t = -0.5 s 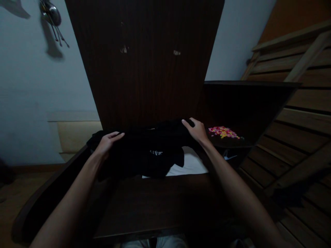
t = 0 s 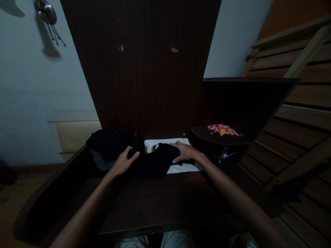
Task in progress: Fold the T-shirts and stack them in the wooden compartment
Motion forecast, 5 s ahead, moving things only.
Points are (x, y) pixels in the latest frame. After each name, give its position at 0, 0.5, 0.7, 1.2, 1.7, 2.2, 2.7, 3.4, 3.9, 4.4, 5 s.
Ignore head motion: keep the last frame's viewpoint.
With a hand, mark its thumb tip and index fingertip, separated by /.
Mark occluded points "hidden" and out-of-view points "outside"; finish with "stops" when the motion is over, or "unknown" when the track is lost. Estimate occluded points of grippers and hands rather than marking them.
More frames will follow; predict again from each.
black T-shirt with white lettering: (151, 161) (157, 160) (154, 160) (154, 170) (154, 177) (151, 178) (152, 179) (154, 180) stops
left hand: (138, 156)/(136, 150) (136, 160)/(139, 151) (126, 150)/(131, 141) (123, 144)/(123, 144) (132, 142)/(132, 141) (120, 133)/(120, 131) (125, 140)/(119, 135) (127, 146)/(122, 143) (118, 139)/(119, 141) (123, 154)/(124, 149) (132, 144)/(135, 141)
right hand: (174, 162)/(169, 146) (170, 148)/(171, 150) (172, 144)/(172, 146) (182, 144)/(185, 144) (173, 166)/(172, 161) (179, 151)/(181, 154) (189, 147)/(194, 150) (180, 150)/(182, 149) (184, 147)/(187, 149) (186, 154)/(184, 150) (178, 144)/(177, 143)

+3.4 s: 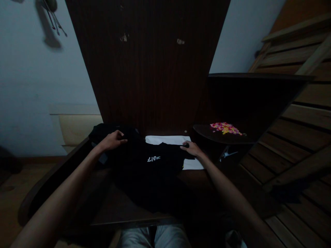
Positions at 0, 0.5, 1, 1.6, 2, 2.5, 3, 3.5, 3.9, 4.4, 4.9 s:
black T-shirt with white lettering: (154, 176) (153, 175) (155, 177) (155, 177) (155, 178) (155, 176) (155, 177) (156, 176) (155, 177) (157, 188) (156, 187)
left hand: (128, 141)/(123, 138) (119, 134)/(120, 135) (123, 149)/(125, 144) (133, 139)/(136, 136) (136, 140)/(138, 136) (137, 134)/(139, 130) (136, 138)/(134, 139) (123, 173)/(117, 169) (124, 171)/(116, 159) (119, 164)/(117, 159) (106, 147)/(104, 148)
right hand: (181, 147)/(182, 146) (185, 144)/(188, 146) (187, 151)/(185, 147) (179, 141)/(178, 140) (178, 145)/(176, 142) (175, 140)/(175, 139) (177, 140)/(178, 143) (179, 170)/(185, 174) (186, 158)/(190, 160) (192, 160)/(196, 160) (186, 155)/(187, 157)

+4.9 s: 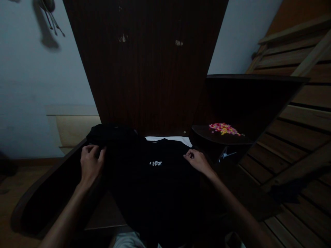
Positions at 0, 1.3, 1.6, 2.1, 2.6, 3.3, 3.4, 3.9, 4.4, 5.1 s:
left hand: (104, 148)/(102, 149) (108, 140)/(104, 140) (106, 140)/(103, 140) (112, 141)/(110, 140) (127, 153)/(127, 153) (126, 157)/(126, 160) (125, 158)/(125, 160) (128, 152)/(128, 153) (128, 150)/(127, 147) (136, 150)/(138, 144)
right hand: (185, 155)/(187, 158) (177, 140)/(177, 138) (165, 138)/(163, 136) (127, 136)/(125, 138) unknown

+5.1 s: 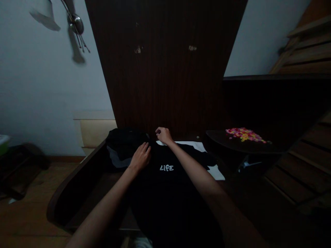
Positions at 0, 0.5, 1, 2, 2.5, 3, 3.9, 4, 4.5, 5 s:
left hand: (149, 154)/(151, 148) (148, 152)/(145, 142) (184, 168)/(182, 160) (178, 157)/(174, 154) (172, 149)/(171, 150) (177, 157)/(176, 146) (176, 160)/(178, 151) (176, 160)/(178, 152) (175, 160)/(177, 153) (174, 156)/(175, 153)
right hand: (158, 135)/(155, 133) (197, 152)/(197, 150) (200, 151)/(199, 147) (194, 172)/(191, 159) (204, 170)/(198, 164) (194, 170)/(192, 166) (196, 159)/(191, 160) (191, 152)/(186, 151) (185, 147)/(182, 146) (187, 144)/(184, 145)

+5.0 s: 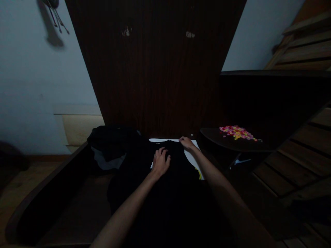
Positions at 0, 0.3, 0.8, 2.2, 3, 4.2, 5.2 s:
black T-shirt with white lettering: (159, 192) (157, 190) (156, 187) (157, 187) (157, 186) (158, 194) (158, 199)
left hand: (167, 156)/(168, 152) (148, 139)/(147, 138) (147, 141)/(146, 140) (147, 137)/(144, 136) (142, 136)/(144, 135) (121, 177)/(116, 170) (123, 184)/(124, 184)
right hand: (180, 142)/(178, 143) (177, 144)/(176, 144) (170, 141)/(169, 141) (171, 141)/(171, 140) (177, 138)/(180, 141) (196, 175)/(198, 177) (197, 176)/(201, 172)

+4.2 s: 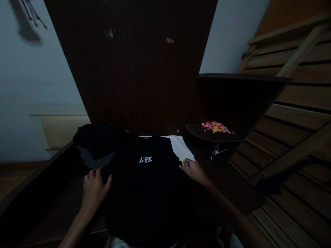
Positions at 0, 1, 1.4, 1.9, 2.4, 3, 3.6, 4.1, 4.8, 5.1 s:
black T-shirt with white lettering: (146, 187) (146, 189) (146, 189) (145, 187) (144, 188) (144, 189) (144, 187) (144, 187) (148, 176) (148, 175)
left hand: (110, 174)/(104, 168) (111, 178)/(113, 180) (106, 182)/(107, 176) (105, 179)/(105, 170) (102, 175)/(106, 176) (103, 174)/(104, 173) (108, 182)/(109, 172) (103, 164)/(106, 164) (114, 170)/(117, 168) (113, 164)/(115, 162)
right hand: (181, 166)/(183, 167) (182, 166)/(186, 163) (182, 171)/(187, 164) (184, 161)/(189, 158) (185, 166)/(187, 162) (186, 169)/(188, 157) (180, 177)/(183, 169) (184, 159)/(187, 161) (177, 156)/(180, 155) (178, 156)/(181, 156)

